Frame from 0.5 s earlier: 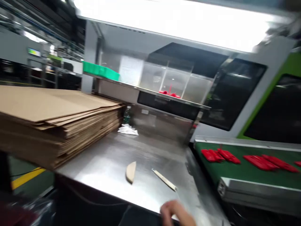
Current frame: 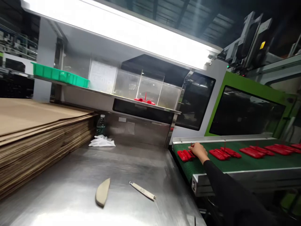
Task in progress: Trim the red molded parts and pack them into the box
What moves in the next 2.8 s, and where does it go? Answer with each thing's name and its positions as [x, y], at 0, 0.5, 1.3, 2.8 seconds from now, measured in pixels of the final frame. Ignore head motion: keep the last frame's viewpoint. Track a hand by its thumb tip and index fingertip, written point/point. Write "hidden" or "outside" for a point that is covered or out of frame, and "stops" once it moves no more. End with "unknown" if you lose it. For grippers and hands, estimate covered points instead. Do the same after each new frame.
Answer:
red molded plastic part: [185, 154] outside outside outside
red molded plastic part: [187, 169] [163, 200] [157, 207] [132, 209]
red plastic sprue: [180, 167] [152, 211] [139, 204] outside
right hand: [189, 146]/[193, 147] [153, 198]/[158, 211] [168, 202]/[163, 207] outside

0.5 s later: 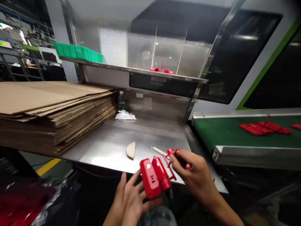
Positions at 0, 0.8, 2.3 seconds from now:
red molded plastic part: [155, 176] [146, 183] [146, 195]
red molded plastic part: [181, 160] [175, 165] [153, 163]
red plastic sprue: [171, 166] [159, 160] [162, 180]
left hand: [123, 175]/[145, 167] [131, 171]/[148, 167] [137, 173]/[150, 179]
right hand: [171, 157]/[176, 167] [186, 163]/[181, 166] [163, 192]/[159, 196]

